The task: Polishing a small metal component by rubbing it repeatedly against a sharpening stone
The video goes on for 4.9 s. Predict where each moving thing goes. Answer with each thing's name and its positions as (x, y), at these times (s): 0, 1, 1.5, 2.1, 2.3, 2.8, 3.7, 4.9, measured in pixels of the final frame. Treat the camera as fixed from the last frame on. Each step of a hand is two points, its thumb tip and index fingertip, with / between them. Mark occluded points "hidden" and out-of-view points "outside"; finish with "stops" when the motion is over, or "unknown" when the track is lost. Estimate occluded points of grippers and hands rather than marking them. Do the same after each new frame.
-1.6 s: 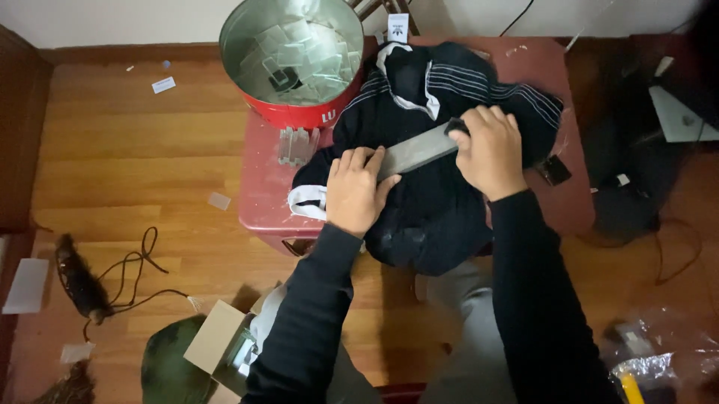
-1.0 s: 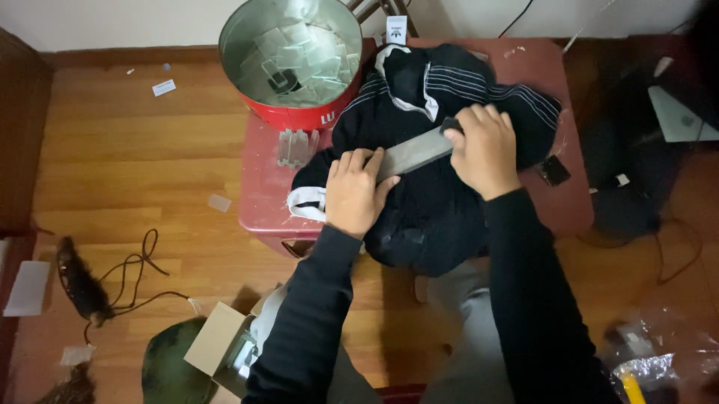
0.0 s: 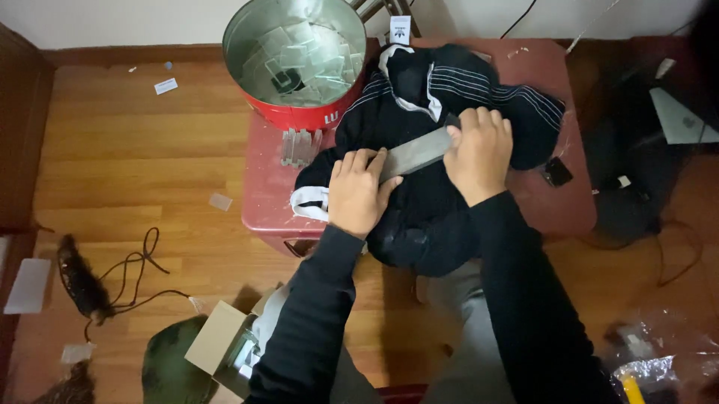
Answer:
small dark rectangular plate: (453, 122) (449, 125) (450, 122) (452, 127) (454, 121) (456, 129) (410, 158) (415, 151)
left hand: (400, 182)/(383, 151) (398, 182)/(383, 152) (399, 182)/(384, 153) (399, 182)/(384, 152) (399, 182)/(384, 152) (400, 183)/(382, 153) (394, 151)/(400, 158) (394, 154)/(395, 141)
right hand: (447, 131)/(461, 129) (451, 130)/(452, 123) (448, 128)/(456, 123) (449, 138)/(461, 128) (452, 129)/(462, 121) (443, 137)/(453, 113) (421, 161)/(422, 146) (417, 172)/(422, 125)

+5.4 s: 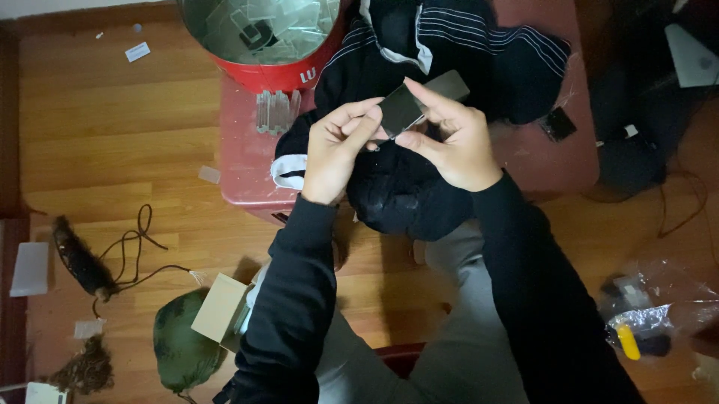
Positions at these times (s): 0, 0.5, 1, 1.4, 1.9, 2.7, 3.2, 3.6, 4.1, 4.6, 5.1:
small dark rectangular plate: (400, 110) (396, 109) (390, 114) (392, 121) (402, 122) (387, 103) (382, 102) (393, 113) (399, 118) stops
left hand: (376, 114)/(380, 102) (371, 112)/(379, 104) (366, 115)/(376, 108) (374, 121)/(385, 117) (380, 121)/(390, 115) (367, 106)/(367, 88) (364, 106)/(356, 83) (374, 113)/(370, 93) (384, 120)/(383, 114) (384, 122)/(386, 120) (401, 133)/(388, 122)
right hand: (396, 141)/(406, 82) (421, 110)/(403, 84) (383, 132)/(401, 83) (380, 131)/(402, 90) (384, 141)/(398, 101) (396, 122)/(404, 83) (389, 119)/(405, 92) (386, 121)/(401, 88) (394, 113)/(416, 102) (402, 112)/(414, 112) (418, 104)/(415, 113)

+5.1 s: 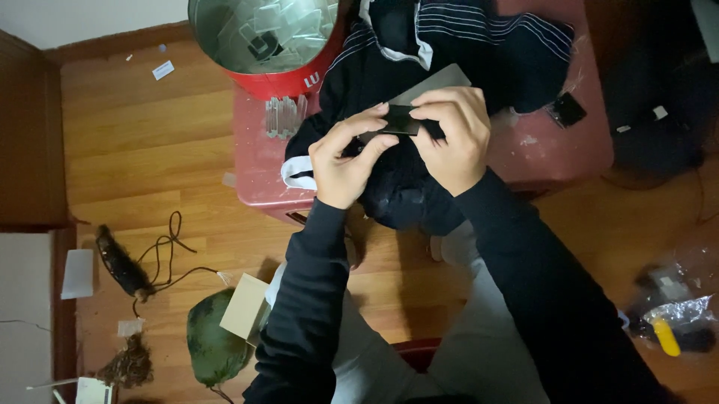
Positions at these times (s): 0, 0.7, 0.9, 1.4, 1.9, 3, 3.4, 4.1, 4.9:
small dark rectangular plate: (400, 120) (377, 115) (379, 112) (389, 123) (390, 131) (389, 133) (413, 102) (392, 127) (396, 125)
left hand: (397, 134)/(384, 124) (374, 120)/(367, 103) (371, 122)/(364, 102) (360, 125)/(359, 111) (367, 131)/(363, 114) (366, 135)/(363, 115) (365, 136)/(362, 115) (374, 145)/(359, 107) (379, 142)/(368, 107)
right hand: (412, 104)/(410, 113) (369, 139)/(384, 85) (373, 131)/(383, 85) (378, 132)/(392, 106) (375, 133)/(387, 114) (374, 134)/(389, 121) (398, 104)/(413, 90) (377, 130)/(393, 115) (380, 128)/(397, 116)

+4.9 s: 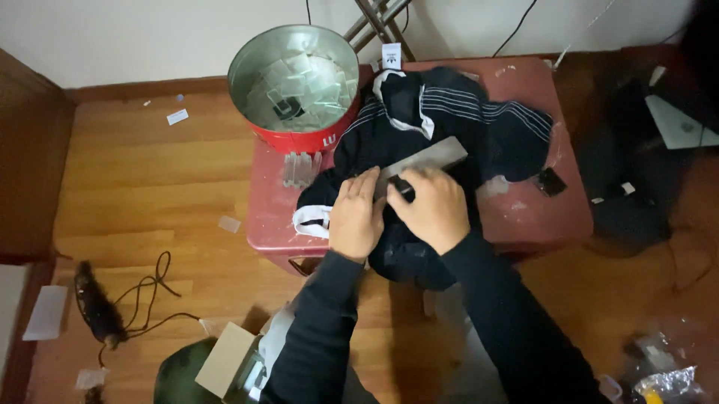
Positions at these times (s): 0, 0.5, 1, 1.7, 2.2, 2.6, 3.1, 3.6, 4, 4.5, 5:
small dark rectangular plate: (401, 186) (414, 175) (421, 164) (408, 182) (405, 184) (423, 167) (414, 180) (406, 184) (424, 166) (415, 176) (406, 186)
right hand: (388, 187)/(402, 179) (400, 176)/(416, 173) (408, 162)/(424, 153) (393, 185)/(408, 175) (391, 185)/(404, 174) (409, 166)/(425, 158) (396, 180)/(413, 173) (393, 185)/(407, 175) (410, 164)/(425, 154) (399, 176)/(416, 168) (392, 187)/(408, 177)

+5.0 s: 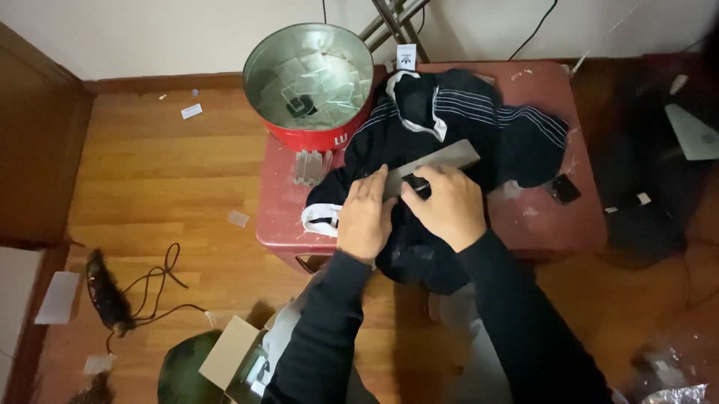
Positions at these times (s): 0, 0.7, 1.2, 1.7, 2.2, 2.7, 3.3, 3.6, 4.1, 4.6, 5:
small dark rectangular plate: (417, 185) (435, 164) (431, 171) (412, 188) (427, 170) (432, 164) (430, 167) (425, 170) (434, 164) (421, 179) (434, 166)
right hand: (402, 185)/(419, 176) (420, 161)/(438, 153) (416, 172)/(432, 163) (399, 190)/(414, 178) (412, 168)/(426, 162) (417, 163)/(432, 155) (415, 165)/(431, 160) (412, 167)/(426, 163) (419, 163)/(435, 155) (406, 183)/(421, 173) (419, 164)/(434, 156)

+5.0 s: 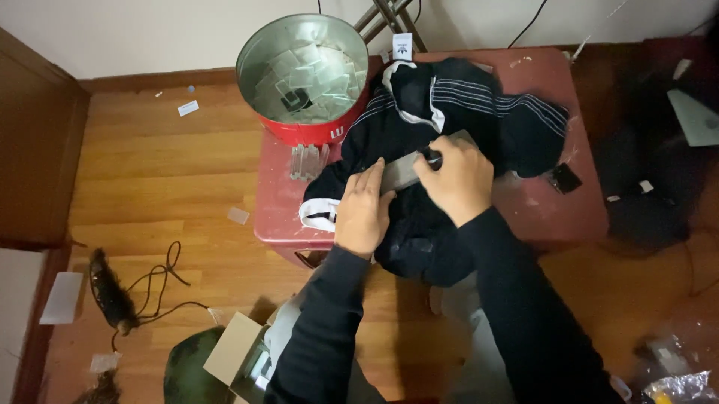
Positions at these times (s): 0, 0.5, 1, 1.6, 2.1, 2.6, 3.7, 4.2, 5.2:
small dark rectangular plate: (433, 158) (429, 165) (415, 177) (412, 177) (429, 163) (433, 158) (414, 174) (433, 154) (432, 168)
right hand: (418, 157)/(433, 148) (414, 166)/(430, 158) (402, 179)/(417, 168) (397, 177)/(413, 170) (415, 161)/(430, 155) (415, 157)/(432, 151) (400, 174)/(416, 166) (438, 149)/(436, 143) (418, 170)/(436, 157)

